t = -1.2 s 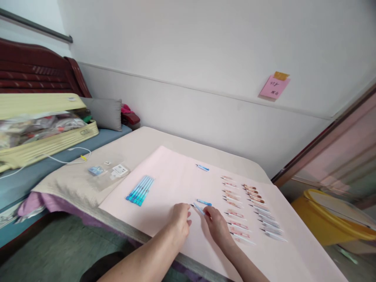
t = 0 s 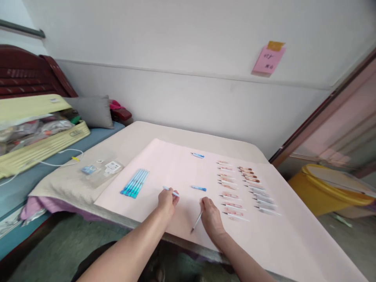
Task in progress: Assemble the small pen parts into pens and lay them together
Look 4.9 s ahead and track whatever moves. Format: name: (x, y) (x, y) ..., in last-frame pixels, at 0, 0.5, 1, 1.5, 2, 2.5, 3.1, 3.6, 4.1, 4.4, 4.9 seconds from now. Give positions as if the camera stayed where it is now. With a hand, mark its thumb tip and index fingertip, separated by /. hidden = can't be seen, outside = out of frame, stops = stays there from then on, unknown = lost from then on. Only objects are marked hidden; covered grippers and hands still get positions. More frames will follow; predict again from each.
light blue pen front barrel: (172, 192) (173, 185) (170, 181) (167, 180) (176, 186) (188, 194) (178, 187) (183, 188) (186, 190) (173, 182) (177, 185)
thin white pen refill: (197, 222) (182, 213) (171, 208) (182, 202) (191, 200) (195, 204) (191, 202) (194, 201) (196, 202) (192, 196) (194, 197)
left hand: (173, 187)/(173, 187) (175, 184)/(174, 184) (171, 178)/(170, 178) (168, 177)/(167, 177) (178, 182)/(178, 184) (190, 188)/(189, 192) (182, 184)/(181, 185) (187, 185)/(187, 188) (187, 185)/(186, 187) (174, 178)/(173, 180) (177, 182)/(177, 181)
right hand: (204, 203)/(201, 204) (197, 215)/(187, 205) (183, 209)/(176, 198) (193, 206)/(189, 208) (201, 207)/(200, 211) (200, 207)/(201, 212) (201, 210)/(200, 214) (201, 207)/(201, 214) (201, 205)/(202, 214) (204, 206)/(205, 213) (208, 207)/(205, 212)

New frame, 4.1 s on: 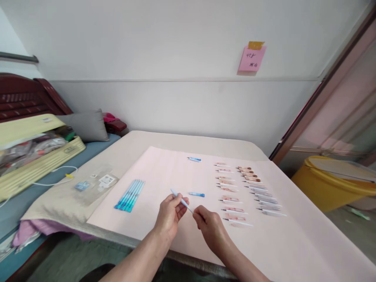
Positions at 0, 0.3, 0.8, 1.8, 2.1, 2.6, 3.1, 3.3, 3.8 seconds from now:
light blue pen front barrel: (179, 198) (166, 191) (171, 193) (174, 192) (183, 197) (189, 202) (182, 199) (167, 185) (153, 176)
thin white pen refill: (190, 210) (186, 204) (187, 205) (193, 205) (195, 209) (200, 214) (192, 207) (177, 190) (164, 179)
left hand: (180, 192)/(180, 195) (167, 186)/(167, 188) (171, 190)/(172, 189) (175, 188)/(175, 190) (185, 194)/(186, 196) (190, 199)/(194, 203) (182, 195)/(182, 197) (167, 183)/(166, 184) (154, 174)/(154, 175)
right hand: (197, 213)/(197, 223) (199, 214)/(201, 222) (202, 215)/(199, 221) (204, 214)/(203, 222) (202, 214)/(200, 220) (200, 212)/(201, 217) (196, 203)/(198, 209) (199, 181)/(199, 185) (189, 162)/(188, 163)

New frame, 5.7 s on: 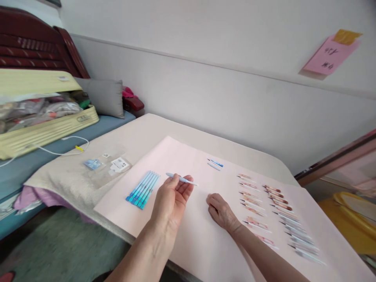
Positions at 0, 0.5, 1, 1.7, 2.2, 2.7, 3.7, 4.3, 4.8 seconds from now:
light blue pen front barrel: (179, 178) (176, 178) (176, 177) (175, 178) (177, 178) (178, 179) (177, 179) (203, 196) (223, 215)
thin white pen refill: (194, 183) (192, 182) (191, 182) (191, 184) (194, 185) (194, 185) (193, 185) (221, 218) (237, 238)
blue gradient pen rear barrel: hidden hidden hidden (220, 208) hidden hidden (223, 210) (232, 242) (234, 248)
left hand: (178, 174)/(179, 176) (177, 175)/(177, 175) (177, 175)/(176, 176) (175, 176)/(175, 177) (178, 176)/(178, 177) (179, 176)/(178, 177) (178, 176)/(178, 178) (207, 193)/(205, 197) (228, 212)/(224, 215)
right hand: (211, 204)/(208, 207) (213, 206)/(208, 206) (216, 200)/(212, 202) (221, 201)/(219, 203) (217, 201)/(214, 201) (217, 202)/(214, 202) (223, 212)/(222, 208) (235, 240)/(229, 240) (241, 259)/(234, 257)

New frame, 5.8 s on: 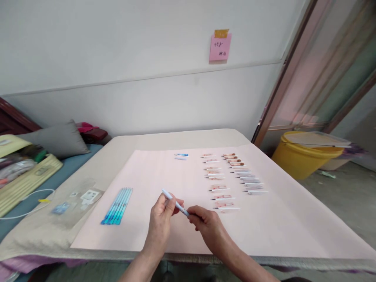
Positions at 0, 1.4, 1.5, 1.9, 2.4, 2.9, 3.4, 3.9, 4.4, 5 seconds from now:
blue gradient pen rear barrel: (188, 216) (190, 228) stops
left hand: (174, 198)/(178, 200) (175, 199)/(175, 198) (175, 199)/(175, 195) (175, 198)/(174, 194) (174, 199)/(174, 191) (175, 198)/(174, 192) (174, 198)/(171, 187) stops
right hand: (192, 216)/(186, 218) (185, 222)/(183, 227) stops

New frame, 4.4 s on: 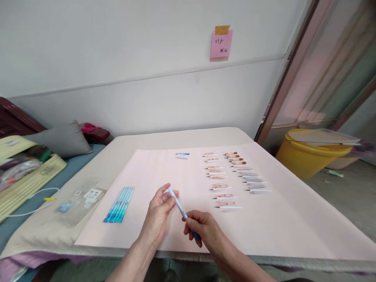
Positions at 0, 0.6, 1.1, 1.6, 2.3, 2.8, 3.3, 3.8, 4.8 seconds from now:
light blue pen front barrel: (177, 201) (177, 201) (177, 204) (179, 201) (177, 204) (181, 204) (178, 202) (181, 200) (136, 192)
blue gradient pen rear barrel: (192, 227) (193, 229) (193, 228) (195, 222) (190, 219) (197, 229) (195, 227) (196, 224) (129, 220)
left hand: (175, 197)/(171, 185) (176, 197)/(172, 185) (178, 198)/(173, 188) (180, 200)/(176, 188) (177, 199)/(172, 187) (180, 202)/(180, 195) (177, 198)/(177, 194) (188, 207)/(189, 206) (136, 198)/(135, 197)
right hand: (185, 219)/(183, 224) (185, 219)/(183, 224) (186, 217)/(185, 223) (191, 210)/(187, 220) (189, 212)/(187, 222) (195, 207)/(189, 218) (196, 206)/(188, 216) (198, 202)/(189, 209) (196, 206)/(193, 214)

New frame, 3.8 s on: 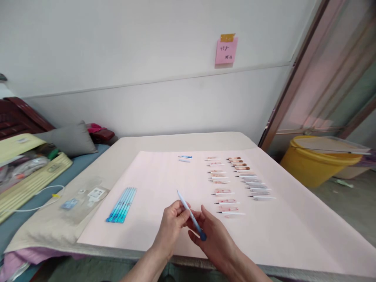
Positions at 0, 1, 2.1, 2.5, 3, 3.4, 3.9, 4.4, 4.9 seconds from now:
light blue pen front barrel: (184, 203) (139, 193) (136, 193) (136, 193) (135, 197) stops
blue gradient pen rear barrel: (199, 228) (131, 220) hidden hidden (126, 217) stops
left hand: (191, 210)/(191, 209) (138, 198)/(138, 198) (135, 199)/(134, 199) (135, 200)/(133, 199) (157, 202)/(156, 200) (168, 211)/(169, 206) (174, 211)/(175, 204) (170, 193)/(171, 185) (163, 185)/(167, 185)
right hand: (201, 206)/(191, 212) (199, 210)/(195, 217) (199, 212)/(195, 218) (198, 213)/(195, 218) (195, 215)/(197, 225) (187, 214)/(187, 222) (184, 166)/(184, 166) (184, 165)/(184, 165) (185, 167)/(185, 168)

